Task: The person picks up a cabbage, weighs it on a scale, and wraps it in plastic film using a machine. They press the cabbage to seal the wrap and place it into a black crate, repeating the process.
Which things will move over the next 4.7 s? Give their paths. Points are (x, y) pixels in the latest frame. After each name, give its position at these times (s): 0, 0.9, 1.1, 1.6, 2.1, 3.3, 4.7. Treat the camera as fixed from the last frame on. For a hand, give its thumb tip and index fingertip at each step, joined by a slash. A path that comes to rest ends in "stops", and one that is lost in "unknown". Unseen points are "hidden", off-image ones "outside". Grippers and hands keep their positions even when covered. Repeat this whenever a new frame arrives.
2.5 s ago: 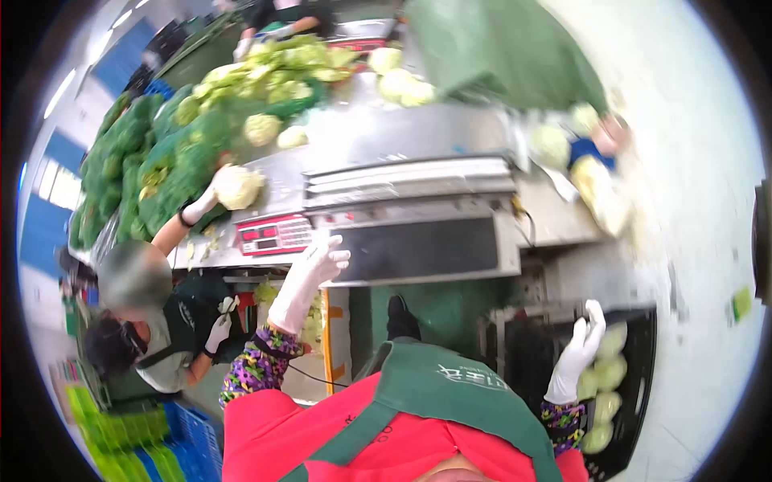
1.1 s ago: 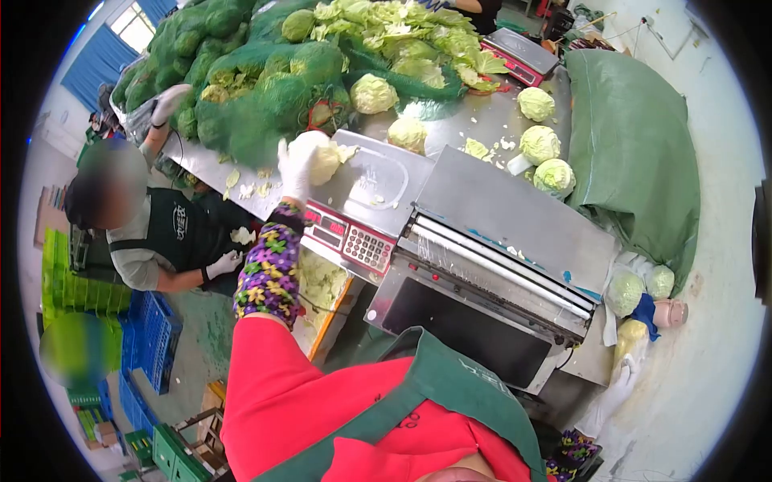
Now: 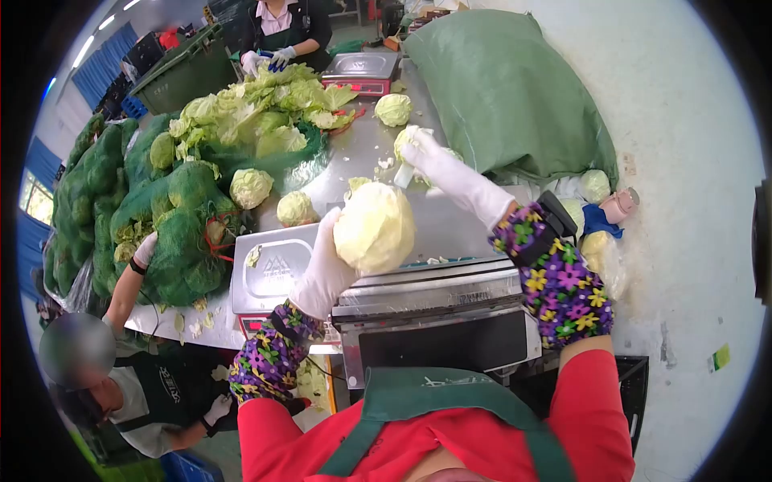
pale cabbage: (374, 228) (452, 218) (453, 225) (436, 231) (425, 212) (457, 339) (474, 387)
clear plastic film: hidden hidden hidden (447, 286) (448, 290) (431, 311) hidden
left hand: (339, 206)/(375, 202) (452, 244)/(459, 189) (448, 252)/(458, 206) (425, 277)/(419, 211) (362, 298)/(383, 283) (434, 302)/(457, 331) (459, 377)/(465, 380)
right hand: (400, 158)/(407, 138) (544, 206)/(543, 200) (522, 215)/(519, 199) (486, 240)/(480, 211) (513, 274)/(502, 270) (484, 335)/(469, 320) (487, 374)/(479, 378)

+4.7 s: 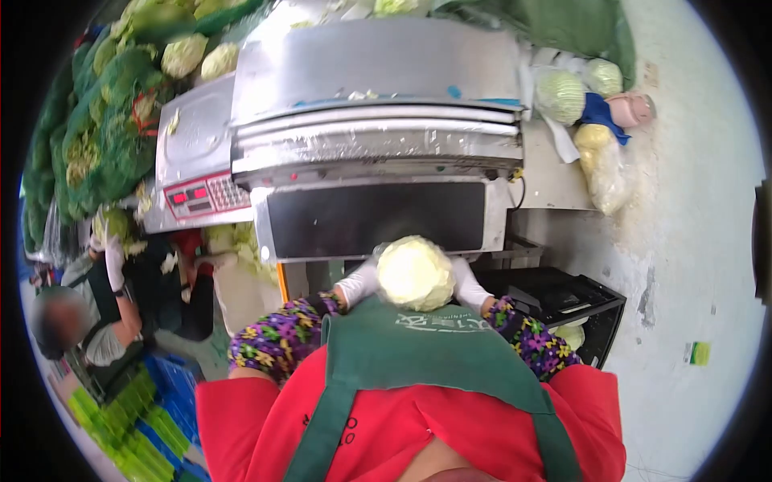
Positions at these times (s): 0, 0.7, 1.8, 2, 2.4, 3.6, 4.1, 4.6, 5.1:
pale cabbage: (415, 274) (345, 321) (542, 423) (533, 426) (520, 400) hidden hidden hidden hidden
pale green cabbage: outside outside outside outside outside outside outside (188, 24) (170, 138)
left hand: (393, 257)/(402, 263) (333, 256)/(357, 281) (538, 437)/(547, 398) (543, 419)/(542, 393) (530, 384)/(526, 363) outside outside (183, 19)/(175, 12) (199, 154)/(164, 136)
right hand: (433, 259)/(424, 262) (366, 266)/(374, 268) (552, 432)/(559, 408) (545, 434)/(543, 420) (531, 401)/(531, 401) (555, 234)/(555, 225) (553, 206)/(553, 196) (563, 174)/(563, 163) (574, 158)/(571, 145)

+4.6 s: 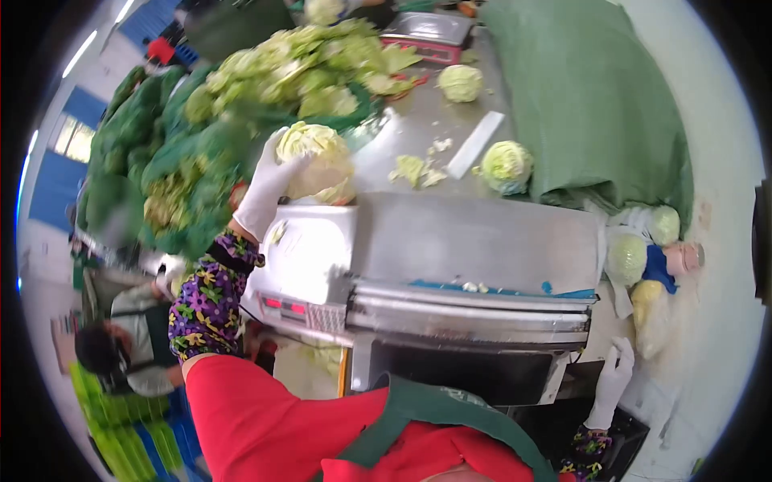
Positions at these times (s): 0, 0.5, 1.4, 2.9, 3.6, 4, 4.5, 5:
pale green cabbage: (312, 158) (280, 262) (267, 262) (467, 269) (470, 269) (485, 267) stops
left hand: (308, 153)/(295, 130) (307, 282)/(277, 261) (288, 270)/(245, 249) (442, 249)/(447, 230) (445, 254)/(448, 229) (463, 251)/(462, 233) (454, 256)/(451, 228) (353, 310)/(373, 288)
right hand: (614, 352)/(616, 342) (623, 352)/(624, 341) (600, 380)/(600, 368) (481, 291)/(504, 273) (472, 221)/(489, 177) (492, 303)/(520, 290) (518, 276)/(515, 221) (579, 331)/(567, 305)

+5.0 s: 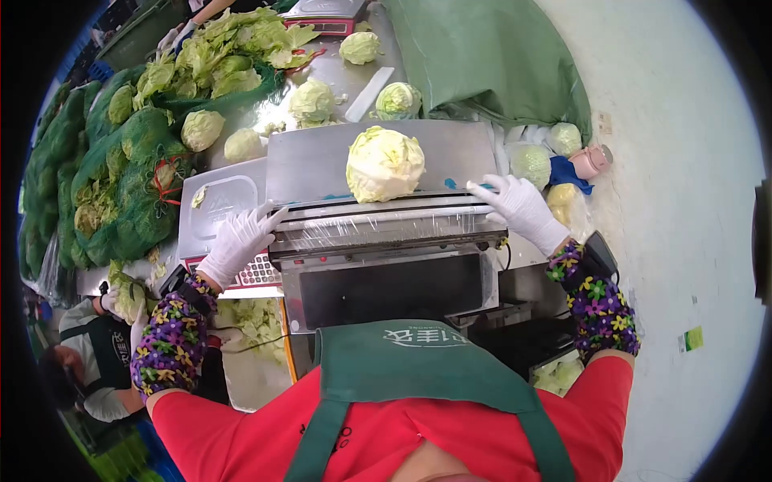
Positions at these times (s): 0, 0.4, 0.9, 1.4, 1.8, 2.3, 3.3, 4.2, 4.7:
pale green cabbage: (385, 165) (385, 165) (385, 165) (396, 184) (396, 310) (409, 307) (423, 343) (371, 420) (513, 429)
clear plastic film: (388, 224) (389, 223) (367, 136) (387, 206) (357, 288) (378, 309) hidden hidden hidden
left hand: (274, 233)/(288, 204) (319, 233)/(330, 225) (325, 152)/(354, 134) (379, 232)/(368, 168) (387, 309)/(408, 317) (348, 341)/(357, 339) (415, 332)/(427, 319) (372, 390)/(393, 382) (501, 403)/(504, 388)
right hand: (492, 211)/(470, 183) (459, 218)/(459, 220) (450, 136)/(422, 122) (420, 216)/(406, 176) (414, 285)/(384, 297) (475, 305)/(450, 319) (422, 326)/(423, 333) (369, 375)/(362, 370) (535, 427)/(524, 407)

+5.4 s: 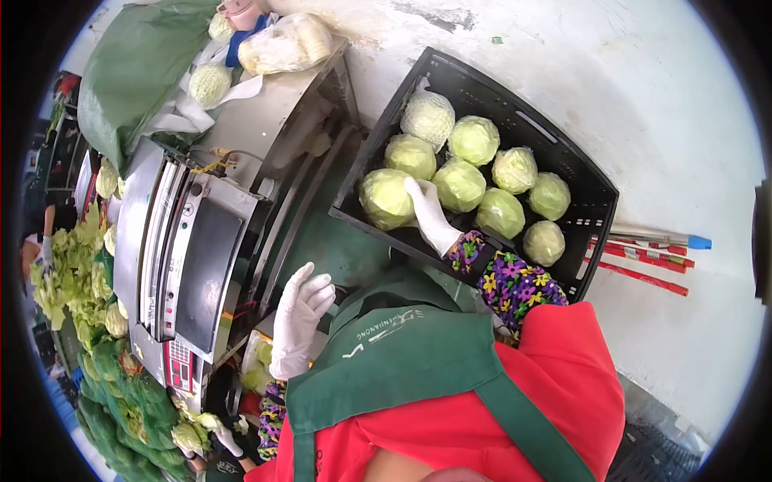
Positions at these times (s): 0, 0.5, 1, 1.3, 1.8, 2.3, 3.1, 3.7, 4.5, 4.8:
pale green cabbage: (118, 243) (118, 243) (118, 243) (118, 243) (110, 244) (112, 340) (124, 365) (121, 361) (84, 276) (92, 272)
left hand: (292, 282)/(309, 266) (254, 317)/(267, 298) (122, 357)/(120, 349) (105, 285)/(86, 283) (101, 243)/(104, 239) (112, 335)/(108, 340) (132, 388)/(114, 405) (130, 355)/(116, 361) (91, 283)/(96, 266) (106, 263)/(108, 254)
right hand: (408, 178)/(409, 180) (394, 203)/(391, 168) (245, 216)/(256, 193) (257, 194)/(270, 182) (268, 192)/(279, 185) (262, 191)/(276, 184) (216, 158)/(225, 141) (167, 181)/(168, 166) (97, 264)/(94, 237) (111, 267)/(100, 237)

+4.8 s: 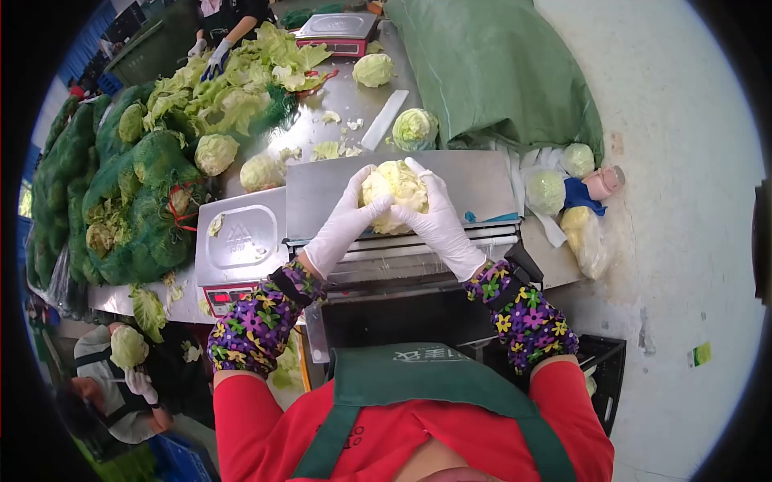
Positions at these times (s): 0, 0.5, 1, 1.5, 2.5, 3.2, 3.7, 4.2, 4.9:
pale green cabbage: (393, 196) (404, 205) (412, 230) (412, 230) (402, 195) (427, 338) (427, 340) (429, 360) (384, 423)
clear plastic film: hidden hidden hidden (403, 264) (405, 225) (406, 310) (413, 341) hidden hidden
left hand: (390, 198)/(372, 170) (395, 208)/(375, 176) (322, 188)/(322, 176) (301, 268)/(323, 245) (391, 227)/(385, 164) (389, 325)/(415, 337) (329, 330)/(347, 343) (415, 355)/(421, 358) (356, 392)/(372, 393)
right hand: (392, 212)/(413, 165) (415, 223)/(431, 203) (324, 197)/(322, 160) (505, 244)/(476, 233) (426, 207)/(413, 166) (463, 324)/(443, 336) (502, 329)/(484, 339) (440, 355)/(437, 357) (386, 351)/(388, 355)

